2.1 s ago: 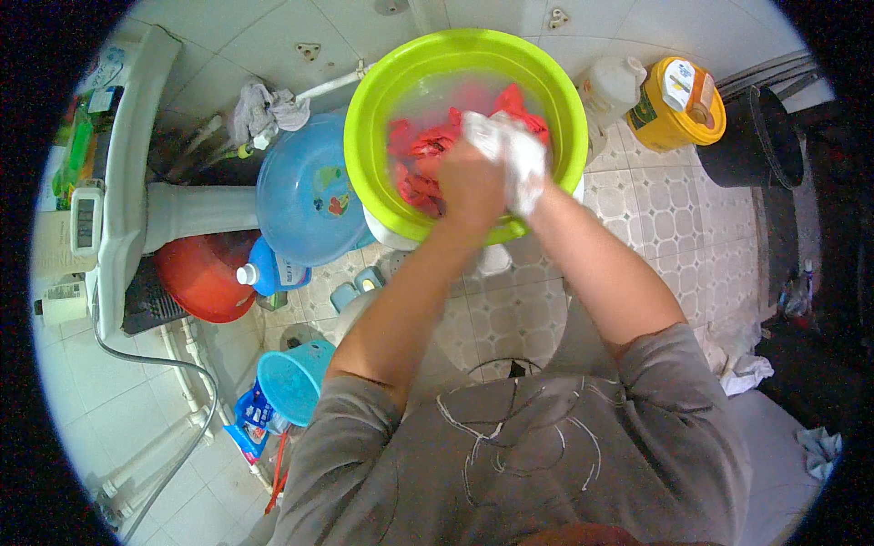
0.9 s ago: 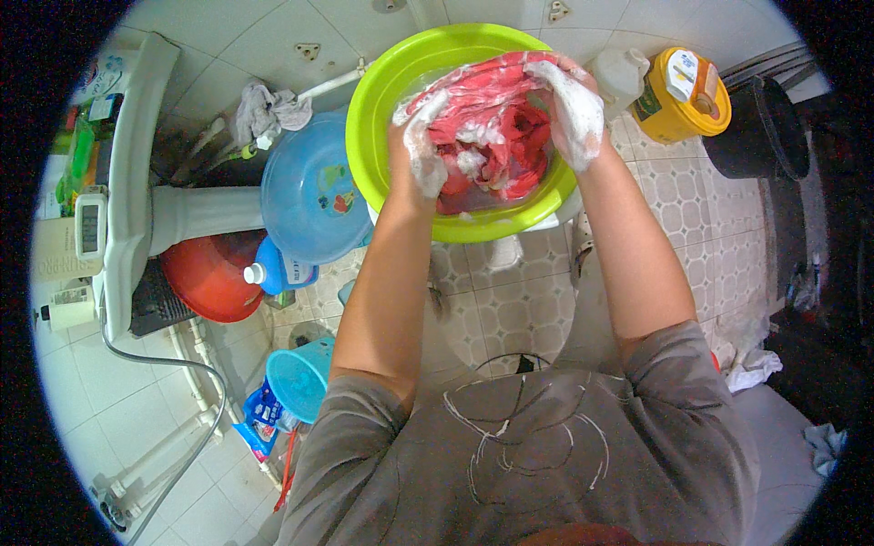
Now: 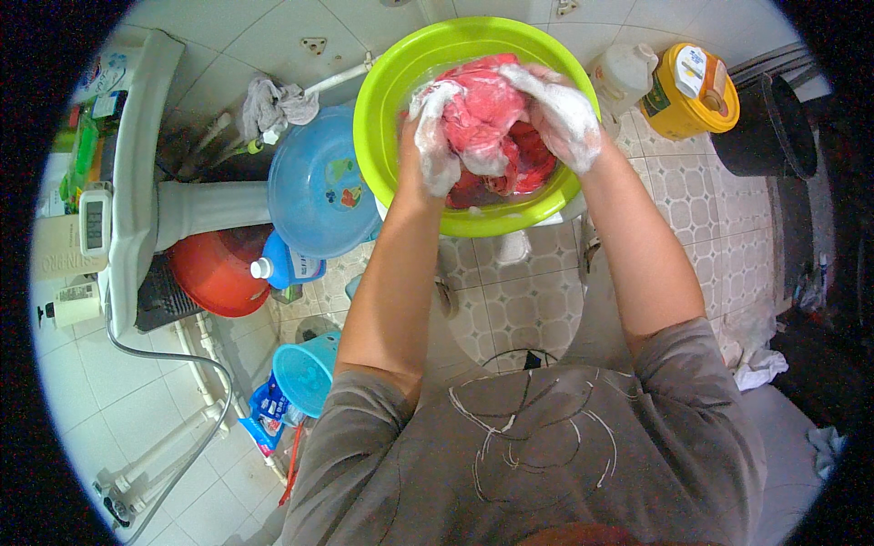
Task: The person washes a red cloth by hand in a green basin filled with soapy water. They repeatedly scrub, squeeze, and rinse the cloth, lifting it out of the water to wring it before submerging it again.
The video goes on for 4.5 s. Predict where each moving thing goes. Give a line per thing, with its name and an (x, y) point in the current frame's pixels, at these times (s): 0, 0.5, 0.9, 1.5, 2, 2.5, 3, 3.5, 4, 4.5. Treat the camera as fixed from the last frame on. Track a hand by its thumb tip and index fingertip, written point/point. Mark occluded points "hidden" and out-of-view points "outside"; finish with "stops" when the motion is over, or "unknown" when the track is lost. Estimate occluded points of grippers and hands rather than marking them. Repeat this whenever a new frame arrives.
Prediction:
red cloth: (489, 120) (486, 137) (478, 134) (485, 136) (477, 138) (481, 138) (470, 140) (504, 120) (460, 126) (481, 111)
left hand: (447, 92)/(456, 80) (480, 128)/(475, 121) (497, 129)/(490, 112) (478, 122)/(473, 119) (550, 148)/(537, 139) (486, 125)/(479, 130) (534, 144)/(527, 143) (441, 82)/(469, 77) (403, 75)/(425, 65) (408, 89)/(417, 63)
right hand: (511, 71)/(500, 70) (497, 109)/(486, 122) (500, 102)/(481, 110) (487, 116)/(468, 123) (519, 93)/(516, 111) (494, 113)/(479, 120) (524, 97)/(520, 116) (578, 56)/(560, 62) (487, 82)/(465, 92) (555, 55)/(537, 47)

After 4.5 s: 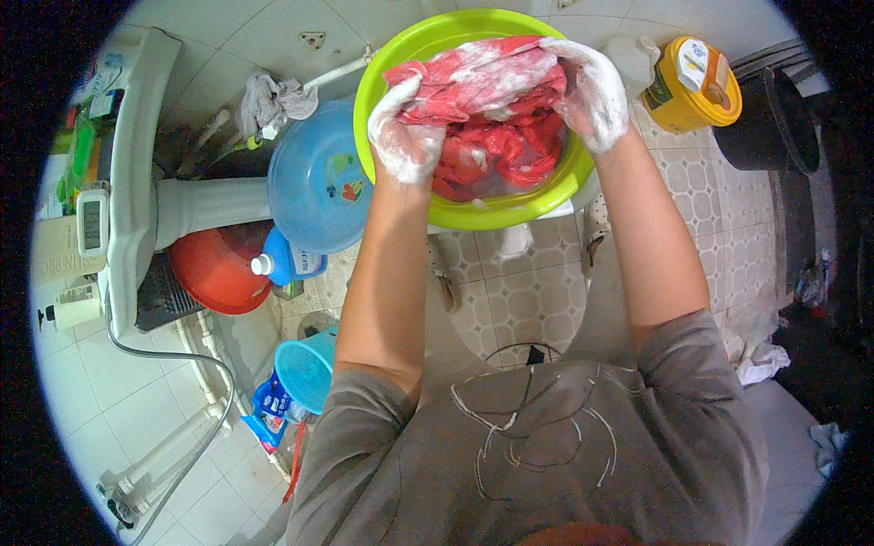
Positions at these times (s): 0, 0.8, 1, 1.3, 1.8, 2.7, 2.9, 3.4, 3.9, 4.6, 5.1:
red cloth: (485, 102) (494, 125) (476, 128) (469, 131) (494, 124) (471, 134) (494, 128) (483, 113) (448, 125) (481, 92) (506, 94)
left hand: (410, 80)/(419, 54) (460, 106)/(459, 107) (540, 130)/(531, 120) (519, 118)/(512, 113) (475, 118)/(472, 118) (542, 131)/(531, 119) (487, 106)/(476, 111) (413, 71)/(438, 75) (370, 93)/(394, 60) (344, 121)/(356, 99) (362, 117)/(377, 95)
right hand: (559, 46)/(541, 38) (476, 114)/(461, 128) (516, 90)/(502, 99) (506, 102)/(499, 108) (479, 120)/(471, 134) (513, 104)/(507, 109) (490, 114)/(479, 122) (530, 49)/(513, 57) (491, 139)/(474, 100) (567, 9)/outside (613, 28)/(591, 25)

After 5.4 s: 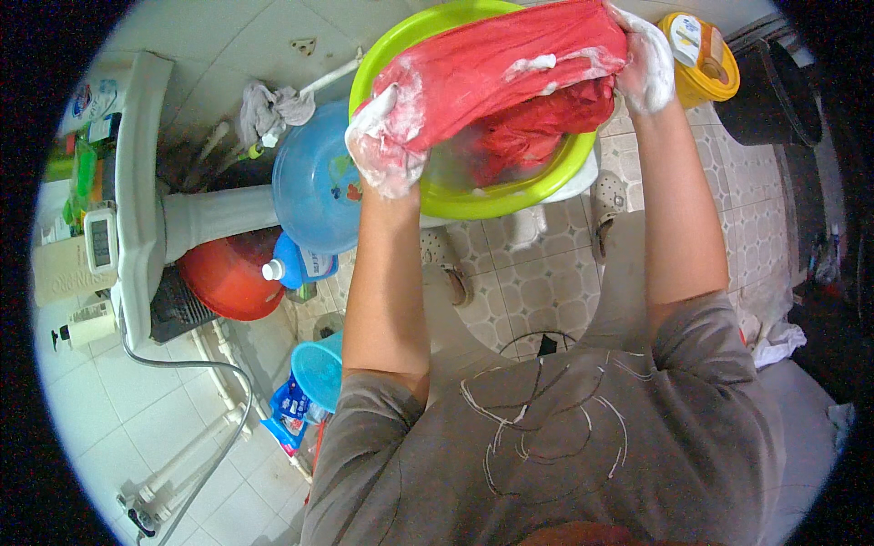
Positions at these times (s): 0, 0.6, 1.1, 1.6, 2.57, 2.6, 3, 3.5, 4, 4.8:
red cloth: (503, 85) (504, 96) (490, 102) (458, 87) (489, 107) (492, 107) (501, 102) (485, 108) (473, 110) (491, 114)
left hand: (380, 89)/(397, 66) (391, 119)/(411, 97) (396, 86)/(415, 67) (367, 86)/(392, 63) (496, 105)/(485, 95) (506, 107)/(495, 97) (494, 103)/(480, 99) (486, 109)/(477, 98) (507, 110)/(500, 99) (458, 90)/(459, 94)
right hand: (631, 11)/(610, 5) (569, 14)/(540, 17) (545, 30)/(546, 39) (516, 48)/(484, 44) (488, 90)/(471, 99) (494, 86)/(478, 96) (487, 85)/(473, 104) (489, 91)/(471, 99) (493, 89)/(473, 94) (483, 98)/(472, 103)

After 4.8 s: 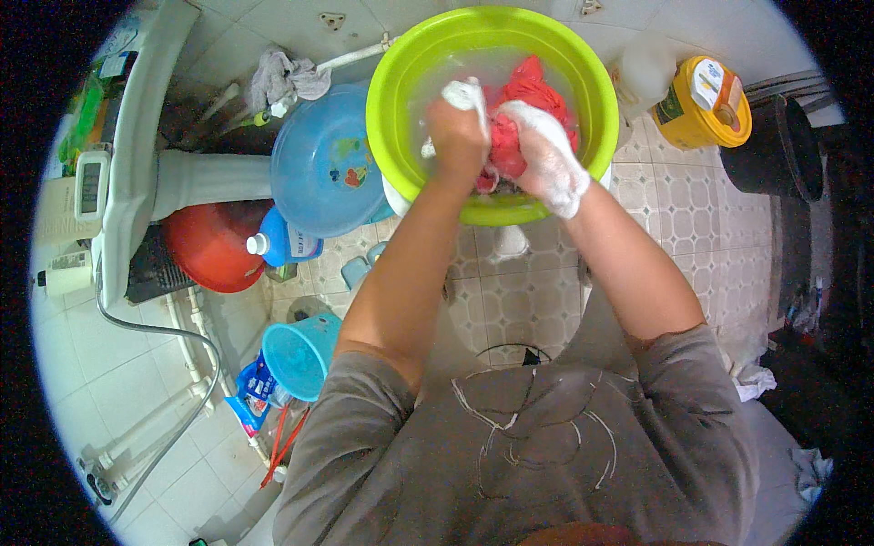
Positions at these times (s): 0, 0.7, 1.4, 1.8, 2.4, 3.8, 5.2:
red cloth: (511, 123) (521, 112) (513, 115) (517, 107) (508, 104) (510, 111) (514, 110)
left hand: (482, 93)/(481, 98) (525, 116)/(508, 108) (482, 80)/(481, 87) (487, 103)/(470, 104) (480, 102)/(487, 100) (534, 120)/(514, 102) (452, 68)/(468, 83)
right hand: (506, 106)/(495, 109) (495, 122)/(503, 124) (545, 58)/(528, 55) (498, 83)/(481, 85) (478, 120)/(468, 114) (510, 97)/(495, 97) (559, 54)/(543, 55)

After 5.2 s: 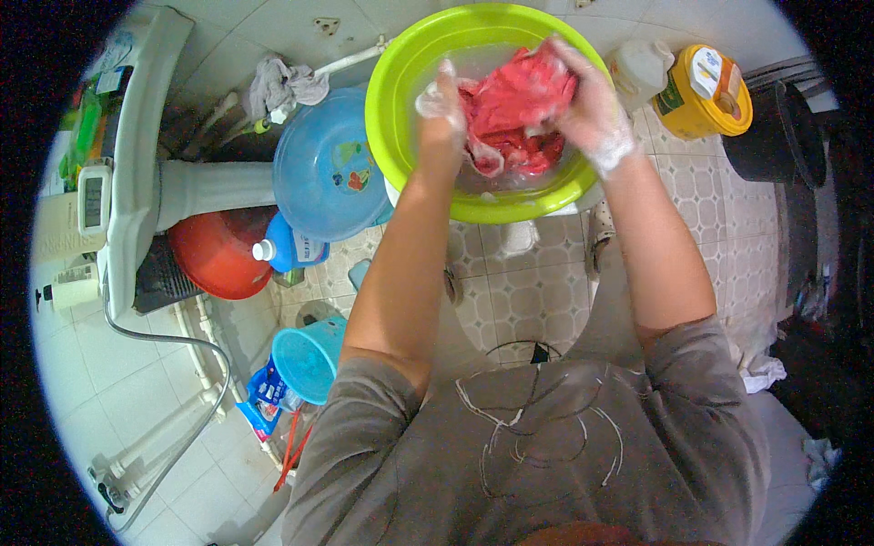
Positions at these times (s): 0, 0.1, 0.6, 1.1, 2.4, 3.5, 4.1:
red cloth: (513, 106) (511, 96) (514, 91) (517, 87) (515, 106) (528, 104) (511, 101)
left hand: (450, 67)/(467, 81) (429, 65)/(471, 72) (402, 68)/(451, 62) (435, 68)/(449, 55) (505, 110)/(492, 97) (494, 84)/(492, 79) (499, 137)/(497, 126)
right hand: (555, 48)/(540, 50) (578, 43)/(567, 35) (598, 43)/(583, 29) (577, 42)/(566, 25) (514, 88)/(498, 99) (568, 52)/(549, 45) (489, 121)/(477, 133)

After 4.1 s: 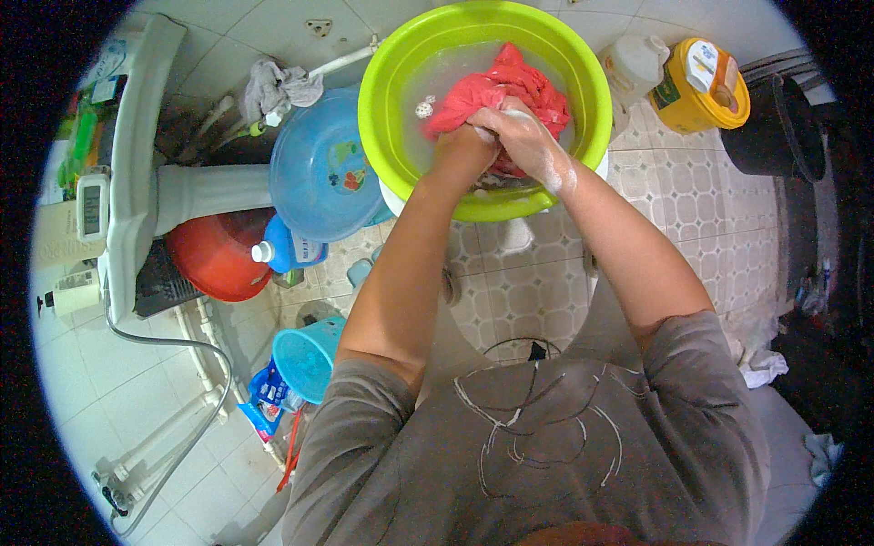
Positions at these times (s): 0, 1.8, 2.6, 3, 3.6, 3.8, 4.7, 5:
red cloth: (503, 98) (497, 103) (519, 88) (518, 75) (509, 86) (495, 97) (529, 95) (529, 90)
left hand: (492, 135)/(490, 124) (532, 107)/(524, 118) (470, 91)/(482, 80) (409, 77)/(425, 61) (399, 64)/(429, 50) (409, 61)/(437, 45) (437, 72)/(449, 66) (455, 65)/(477, 73)
right hand: (479, 120)/(468, 132) (527, 80)/(524, 101) (612, 19)/(584, 9) (635, 22)/(611, 5) (594, 18)/(576, 9) (521, 106)/(515, 69) (583, 41)/(566, 30) (567, 40)/(551, 32)

